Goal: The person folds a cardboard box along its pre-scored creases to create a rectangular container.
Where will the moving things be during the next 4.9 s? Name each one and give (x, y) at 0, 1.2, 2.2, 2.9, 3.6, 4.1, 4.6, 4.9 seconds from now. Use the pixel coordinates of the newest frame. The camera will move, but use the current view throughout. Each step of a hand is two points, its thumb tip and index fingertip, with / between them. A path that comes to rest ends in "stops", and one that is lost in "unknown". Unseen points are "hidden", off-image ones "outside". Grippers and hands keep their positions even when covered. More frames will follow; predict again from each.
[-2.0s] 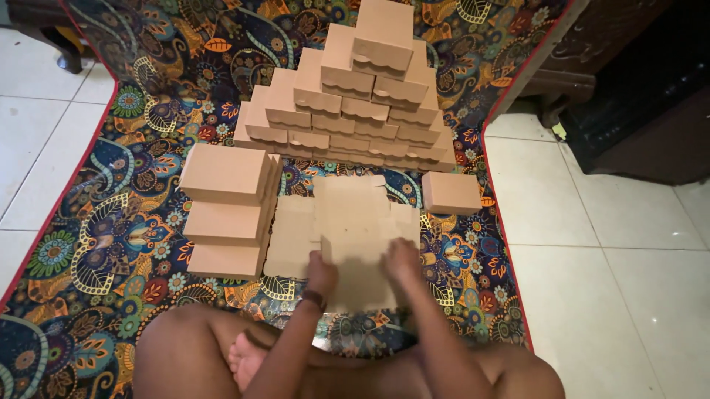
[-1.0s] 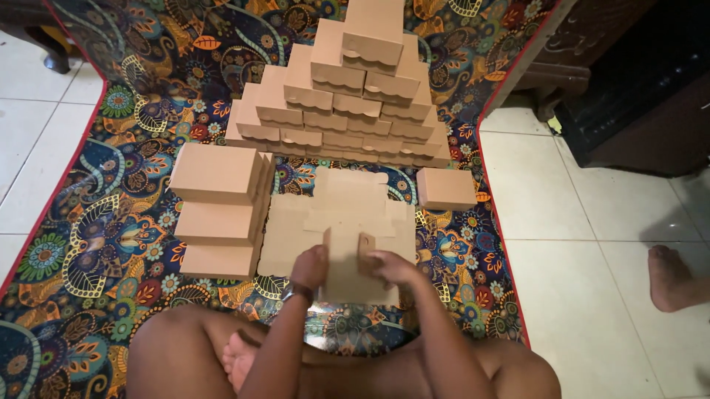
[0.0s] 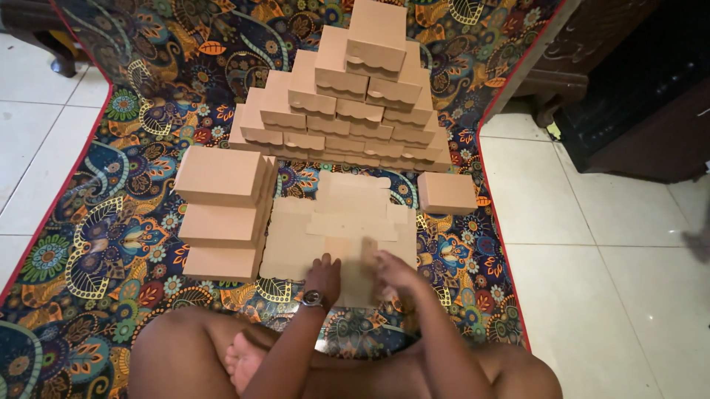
left hand: (335, 276)/(336, 266) (357, 291)/(356, 263) (327, 287)/(327, 241) (323, 308)/(322, 281) (245, 327)/(245, 345) (249, 329)/(246, 341) (242, 331)/(236, 355) (242, 340)/(235, 349)
right hand: (379, 283)/(368, 263) (377, 312)/(379, 311) (340, 300)/(348, 260) (340, 299)/(349, 261) (342, 295)/(351, 256) (344, 296)/(354, 255) stops

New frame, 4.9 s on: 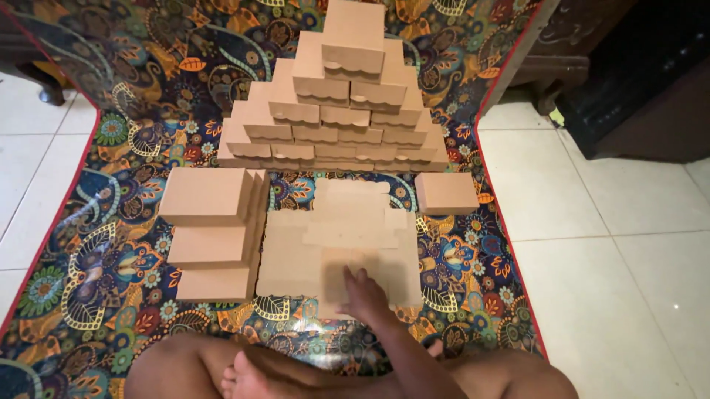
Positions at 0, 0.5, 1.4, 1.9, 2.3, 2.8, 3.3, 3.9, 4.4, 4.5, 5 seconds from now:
die-cut cardboard box blank: (352, 247) (349, 241) (346, 249) (346, 257) (348, 259) (352, 279) (353, 281) (348, 281) (351, 274) stops
left hand: (244, 353)/(238, 362) (268, 300)/(258, 297) (323, 238)/(325, 240) (337, 253)/(331, 251) (336, 264)/(334, 267) (327, 254)/(318, 255) (350, 259)/(339, 242) (322, 235)/(307, 223) (335, 236)/(331, 209) (334, 236)/(334, 217) (344, 242)/(334, 217)
right hand: (341, 309)/(347, 266) (352, 281)/(345, 282) (367, 244)/(367, 241) (357, 258)/(362, 257) (355, 255)/(359, 255) (377, 253)/(389, 250) (371, 241)/(371, 240) (379, 236)/(397, 232) (375, 239)/(374, 218) (376, 232)/(374, 221) (358, 236)/(370, 219)

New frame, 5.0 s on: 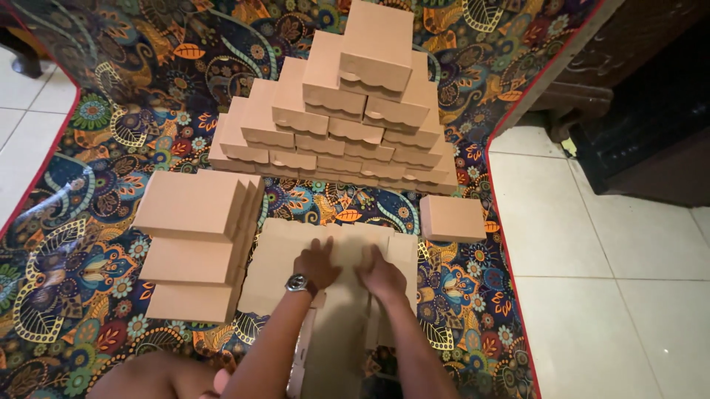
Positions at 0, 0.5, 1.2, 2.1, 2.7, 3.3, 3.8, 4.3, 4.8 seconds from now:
die-cut cardboard box blank: (343, 305) (345, 270) (342, 277) (347, 279) (346, 277) (353, 297) (352, 293) (334, 294) (340, 337)
left hand: (339, 268)/(329, 239) (302, 245)/(287, 216) (294, 349)/(302, 320) (318, 314)/(333, 292) (322, 332)/(330, 298) (326, 287)/(338, 273) (329, 307)/(332, 273) (273, 263)/(286, 259) (315, 288)/(299, 311)
right hand: (356, 268)/(370, 248) (390, 246)/(411, 223) (359, 366)/(354, 349) (357, 319)/(346, 301) (353, 341)/(343, 305) (379, 304)/(370, 286) (357, 328)/(371, 280) (361, 356)/(364, 330) (383, 297)/(382, 280)

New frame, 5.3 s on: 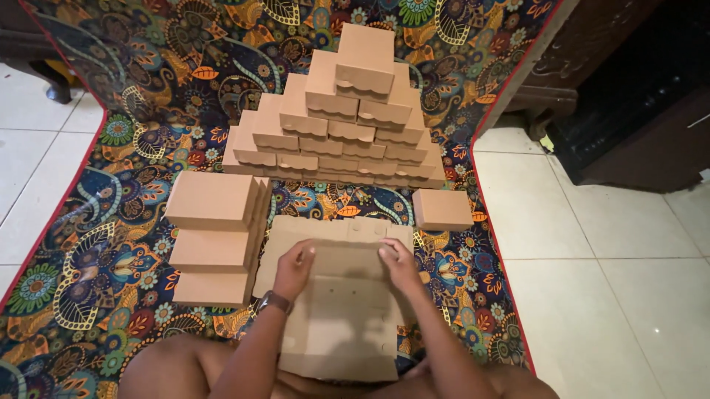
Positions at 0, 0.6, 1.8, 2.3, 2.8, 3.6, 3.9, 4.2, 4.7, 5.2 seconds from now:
die-cut cardboard box blank: (345, 307) (343, 311) (351, 314) (357, 311) (363, 312) (364, 306) (366, 296) (364, 278) (356, 302) (353, 305)
left hand: (313, 251)/(315, 241) (326, 265)/(324, 261) (335, 295)/(340, 289) (332, 296)/(341, 283) (337, 299)/(347, 284) (346, 289)/(347, 272) (344, 253)/(352, 242) (349, 264)/(357, 251) (349, 332)/(354, 311) (357, 330)/(351, 307)
right hand: (378, 249)/(377, 239) (370, 269)/(366, 268) (363, 283)/(366, 270) (394, 265)/(385, 276) (397, 279)/(389, 285) (470, 358)/(461, 352) (397, 316)/(390, 307) (390, 316)/(383, 303) (382, 261)/(381, 251) (347, 287)/(360, 276)

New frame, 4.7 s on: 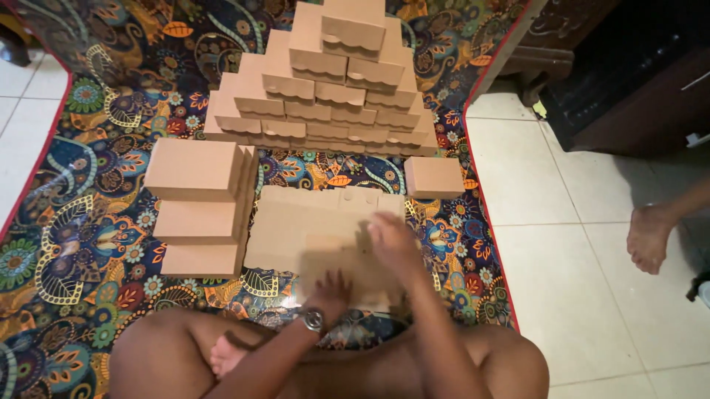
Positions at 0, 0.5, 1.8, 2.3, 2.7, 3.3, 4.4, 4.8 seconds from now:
die-cut cardboard box blank: (348, 269) (345, 273) (348, 239) (344, 237) (343, 235) (337, 232) (337, 234) (344, 228)
left hand: (342, 298)/(347, 278) (350, 296)/(343, 274) (305, 260)/(297, 252) (325, 278)/(325, 273) (311, 259)/(308, 256) (306, 280)/(298, 268) (331, 273)/(310, 258) (309, 257)/(304, 259)
right hand: (375, 227)/(373, 217) (339, 255)/(352, 244) (384, 278)/(397, 262) (356, 278)/(356, 262) (377, 268)/(379, 267) (372, 284)/(374, 283) (351, 285)/(352, 262) (379, 252)/(382, 248)

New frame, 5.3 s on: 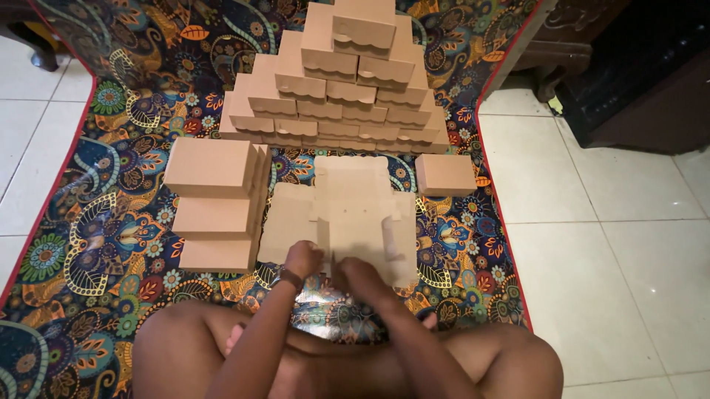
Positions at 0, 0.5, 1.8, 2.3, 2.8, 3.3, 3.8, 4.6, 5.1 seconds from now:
left hand: (322, 256)/(318, 258) (328, 257)/(330, 261) (334, 261)/(331, 266) (332, 261)/(331, 266) (331, 263)/(330, 266) (330, 269)/(330, 270) (331, 267)/(332, 270) (339, 265)/(335, 270) (335, 262)/(337, 267)
right hand: (333, 288)/(338, 276) (336, 260)/(338, 255) (339, 266)/(340, 257) (348, 275)/(346, 270) (348, 263)/(349, 265) (346, 257)/(345, 259) (342, 261)/(344, 253) (342, 262)/(343, 256) (345, 262)/(343, 248)

